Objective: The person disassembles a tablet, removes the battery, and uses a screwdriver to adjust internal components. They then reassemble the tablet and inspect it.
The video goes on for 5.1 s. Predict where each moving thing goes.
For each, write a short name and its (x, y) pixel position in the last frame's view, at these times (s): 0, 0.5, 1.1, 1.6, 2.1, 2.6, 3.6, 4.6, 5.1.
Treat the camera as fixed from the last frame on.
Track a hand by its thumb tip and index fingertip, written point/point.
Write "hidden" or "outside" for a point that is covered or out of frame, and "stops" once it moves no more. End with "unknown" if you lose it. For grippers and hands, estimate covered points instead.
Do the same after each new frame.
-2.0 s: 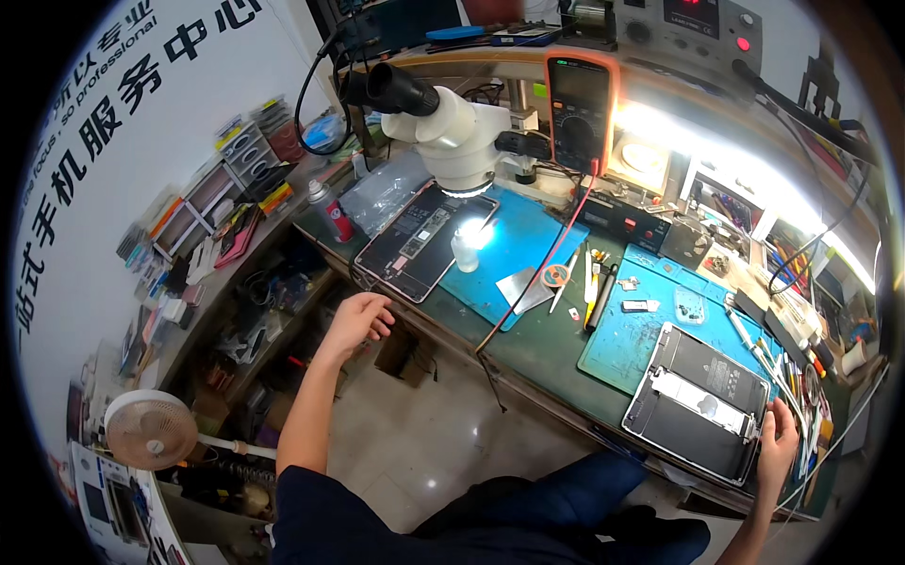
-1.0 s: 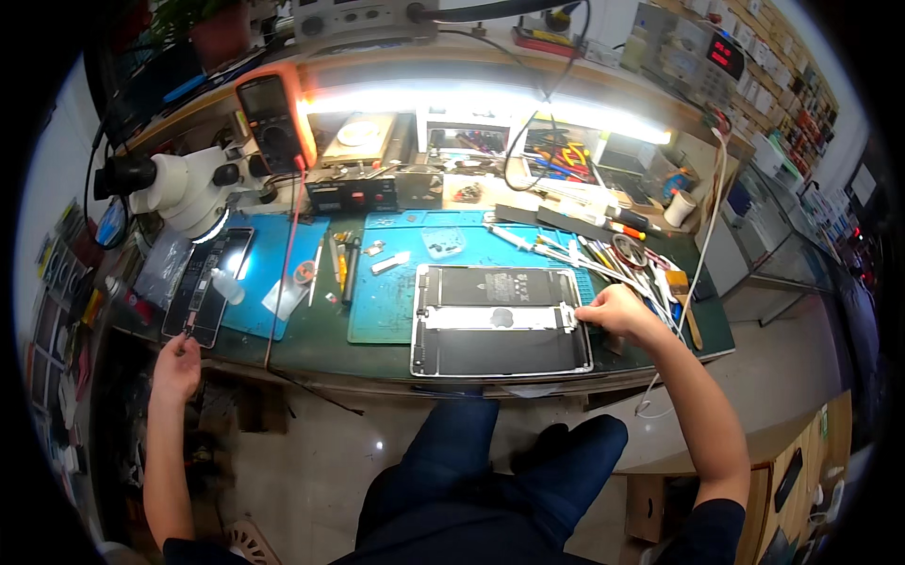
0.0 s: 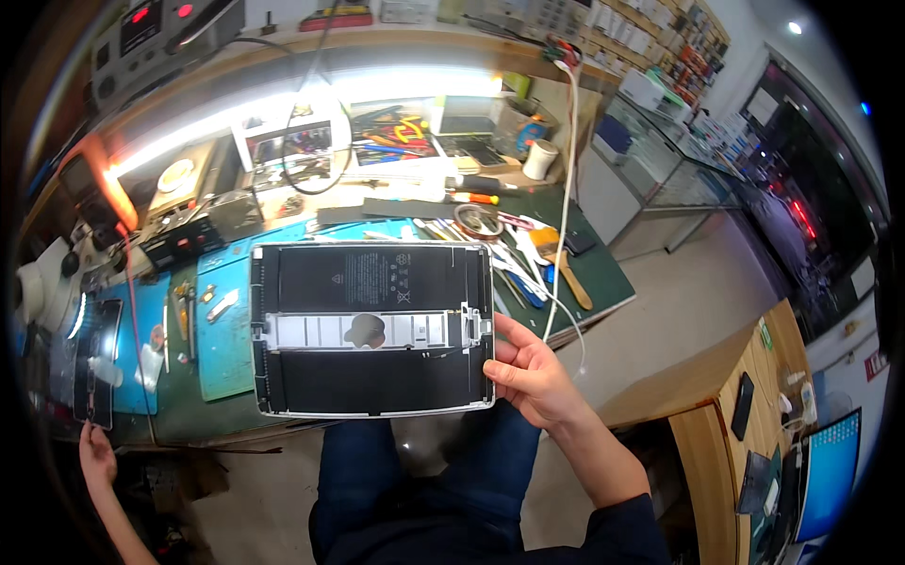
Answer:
silver tablet housing with battery: (372, 331) (419, 323) (534, 319) (559, 307) (648, 272) (589, 252) (556, 244) stops
rose-gold opened tablet with logic board: (96, 364) (89, 352) (82, 370) (95, 448) (115, 519) (214, 425) (335, 339) stops
precision screwdriver with copper cap: hidden hidden hidden hidden hidden hidden hidden (474, 239) (424, 284)
left hand: (86, 418)/(90, 426) (83, 405)/(86, 401) (85, 430)/(84, 419) (116, 506)/(111, 492) outside/(142, 556) (171, 508)/(167, 470) (229, 384)/(223, 345) (335, 330)/(358, 285) (376, 326)/(406, 278)
right hand: (487, 366)/(476, 313) (527, 373)/(518, 321) (611, 382)/(616, 341) (633, 381)/(641, 339) (673, 341)/(677, 324) (611, 295)/(614, 282) (502, 317)/(502, 308) (463, 253)/(470, 194) (422, 285)/(411, 248)

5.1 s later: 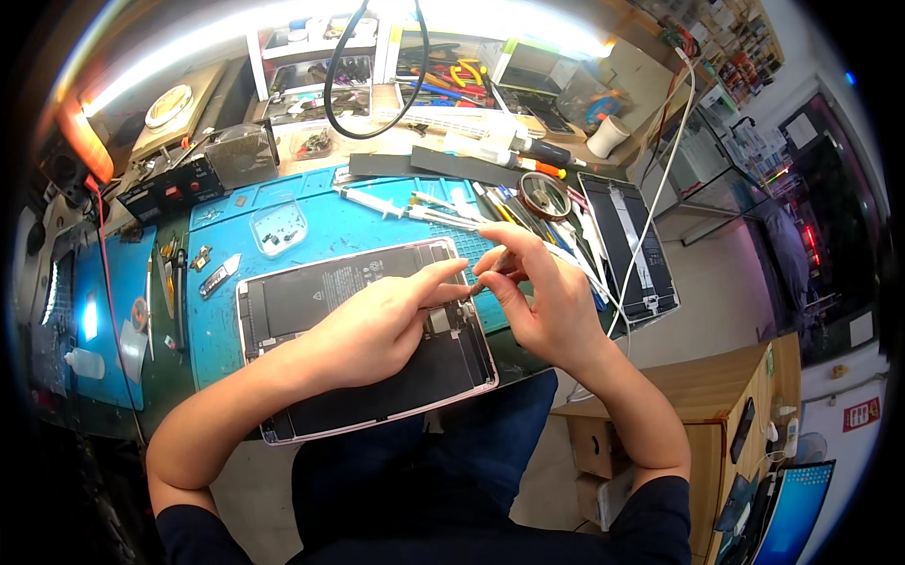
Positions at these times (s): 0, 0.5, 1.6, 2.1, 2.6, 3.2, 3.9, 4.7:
precision screwdriver with copper cap: (495, 277) (491, 278) (491, 269) (489, 271) (492, 269) (476, 294) (502, 290) (496, 296)
left hand: (420, 317)/(467, 262) (417, 317)/(464, 258) (339, 270)/(351, 198) (361, 299)/(386, 234) (365, 304)/(391, 243) (410, 339)/(420, 305) (397, 324)/(406, 312) (343, 256)/(341, 247)
right hand: (489, 275)/(486, 229) (491, 283)/(479, 236) (487, 278)/(479, 219) (492, 279)/(485, 218) (488, 277)/(486, 212) (467, 306)/(474, 232) (500, 290)/(505, 228) (487, 296)/(479, 250)

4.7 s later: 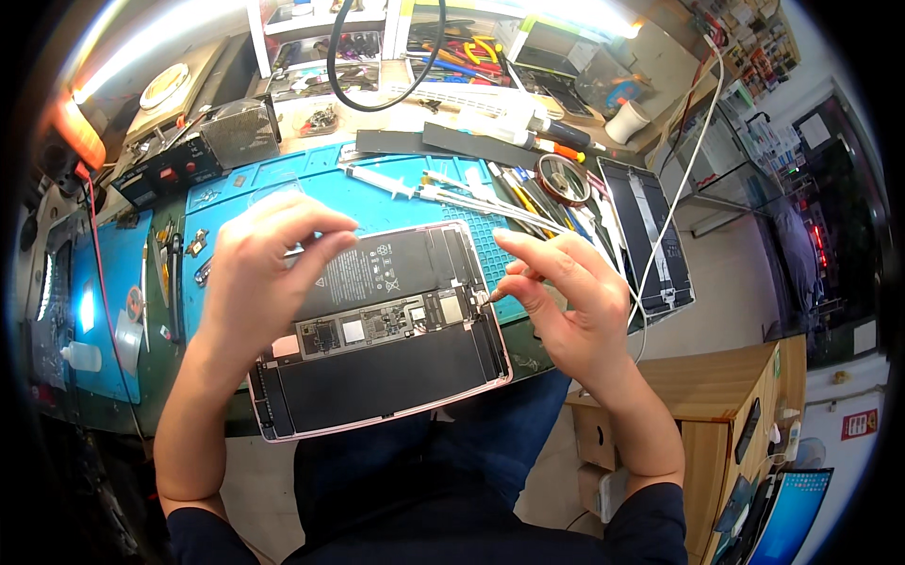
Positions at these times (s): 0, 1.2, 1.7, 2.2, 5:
precision screwdriver with copper cap: (515, 287) (522, 279) (522, 281) (507, 273) (436, 310)
left hand: (347, 240)/(346, 230) (217, 159)/(212, 152) (181, 154)/(180, 148) (161, 176)/(164, 173) (95, 301)/(93, 279)
right hand: (504, 285)/(498, 235) (521, 276)/(522, 222) (516, 284)/(525, 223) (514, 291)/(529, 233) (442, 337)/(444, 301)

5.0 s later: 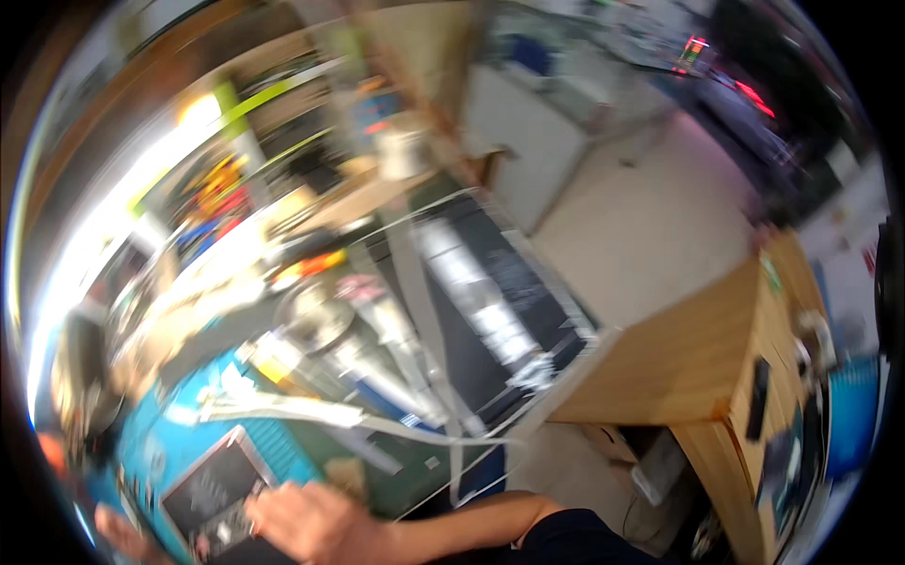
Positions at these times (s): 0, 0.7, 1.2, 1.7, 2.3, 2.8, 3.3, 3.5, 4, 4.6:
precision screwdriver with copper cap: (254, 508) (295, 484) (302, 483) (305, 486) (303, 490) (304, 493) (311, 496) (315, 500) stops
left hand: (112, 516)/(104, 502) (122, 502)/(118, 509) (129, 505)/(122, 511) (132, 507)/(124, 510) (129, 505)/(122, 506) (133, 508)/(128, 512) (142, 517)/(135, 521) (149, 532)/(145, 529) (157, 524)/(154, 525) (167, 532)/(161, 532)
right hand: (271, 524)/(257, 500) (305, 481)/(279, 467) (312, 478)/(281, 467) (306, 477)/(281, 468) (302, 481)/(280, 470) (304, 483)/(280, 474) (306, 485)/(286, 472) (304, 491)/(296, 474) (313, 488)/(302, 473) (318, 487)/(300, 475)

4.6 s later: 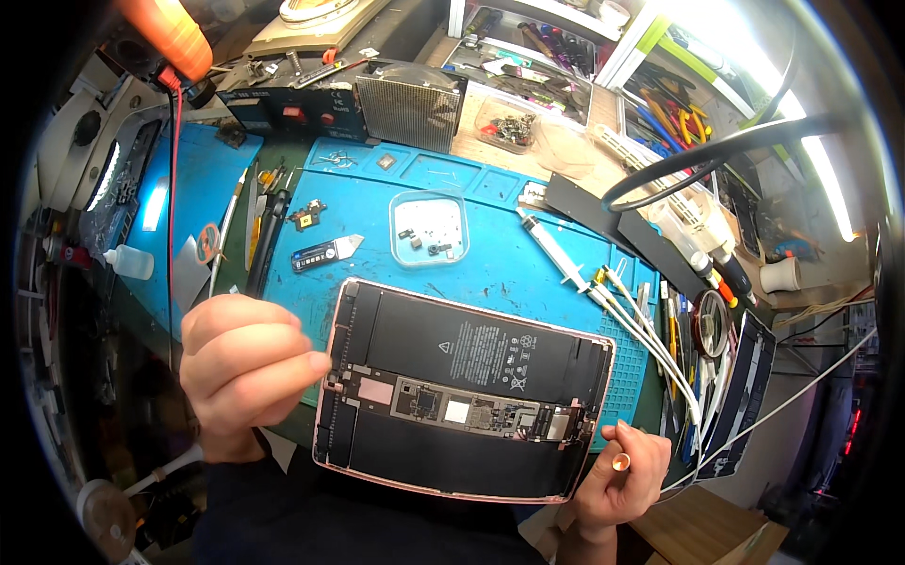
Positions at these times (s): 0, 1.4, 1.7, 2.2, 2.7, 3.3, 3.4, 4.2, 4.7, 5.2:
precision screwdriver with copper cap: (619, 459) (616, 460) (626, 480) (682, 447) (644, 458) (636, 453) (632, 459) (632, 441) (624, 441) (632, 445)
left hand: (325, 358)/(321, 360) (333, 367)/(338, 367) (347, 387)/(328, 374) (359, 365)/(341, 350) (357, 362)/(335, 335) (354, 358)/(333, 336) (353, 359)/(332, 337) (375, 372)/(378, 367) (507, 421)/(515, 411) (551, 417)/(557, 404)
right hand: (616, 443)/(618, 424) (609, 441)/(615, 425) (617, 466)/(622, 441) (679, 459)/(734, 418) (627, 457)/(705, 437) (619, 449)/(683, 433) (608, 454)/(663, 442) (621, 438)/(663, 411) (626, 432)/(667, 405) (630, 436)/(674, 414)

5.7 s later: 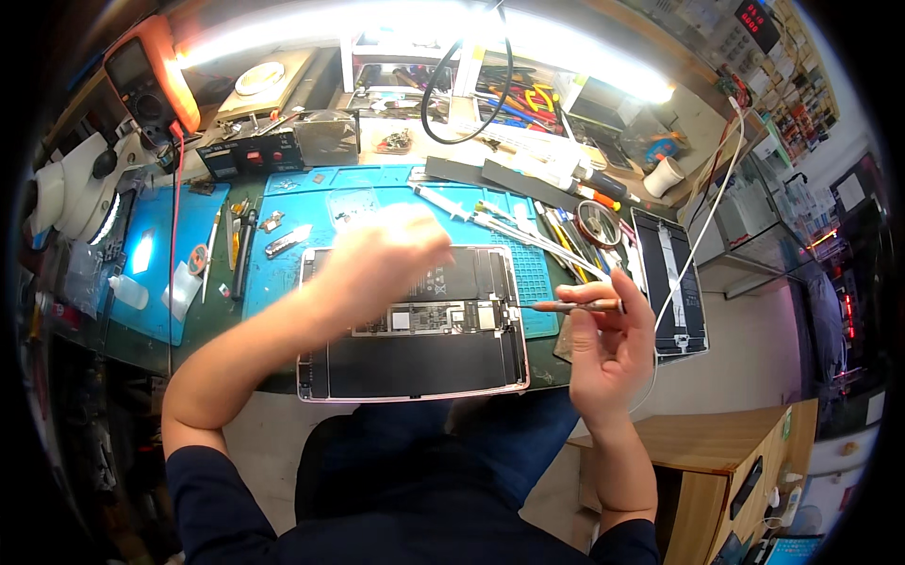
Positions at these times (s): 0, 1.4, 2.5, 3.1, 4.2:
left hand: (442, 262)/(436, 252) (316, 346)/(319, 334) (305, 320)/(321, 286) (305, 321)/(311, 313) (306, 315)/(312, 306)
right hand: (575, 311)/(610, 265) (574, 305)/(576, 281) stops

